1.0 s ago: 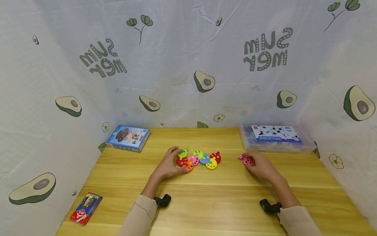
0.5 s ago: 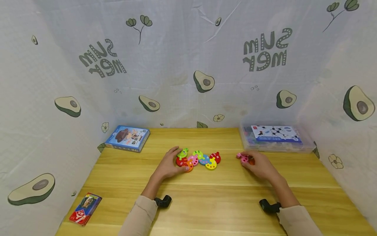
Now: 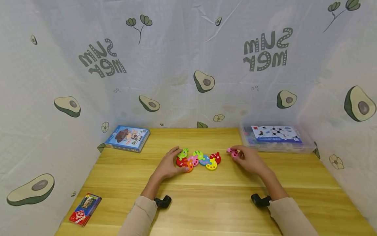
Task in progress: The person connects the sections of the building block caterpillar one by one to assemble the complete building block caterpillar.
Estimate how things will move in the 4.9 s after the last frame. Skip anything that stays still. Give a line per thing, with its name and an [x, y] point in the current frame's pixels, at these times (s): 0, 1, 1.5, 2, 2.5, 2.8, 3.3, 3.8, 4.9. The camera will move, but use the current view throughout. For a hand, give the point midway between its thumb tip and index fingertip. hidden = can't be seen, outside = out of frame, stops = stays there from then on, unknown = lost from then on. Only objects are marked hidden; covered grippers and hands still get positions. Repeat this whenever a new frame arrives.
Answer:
pink caterpillar block piece: [233, 153] [221, 152] stops
orange caterpillar tail piece: hidden [259, 165] [259, 165] [258, 165] [258, 165] [257, 165] [258, 164] [259, 163] [239, 158]
right hand: [239, 154] [227, 153] [227, 155] [241, 157] [260, 159] [263, 163] [264, 165] [265, 165] [244, 160]

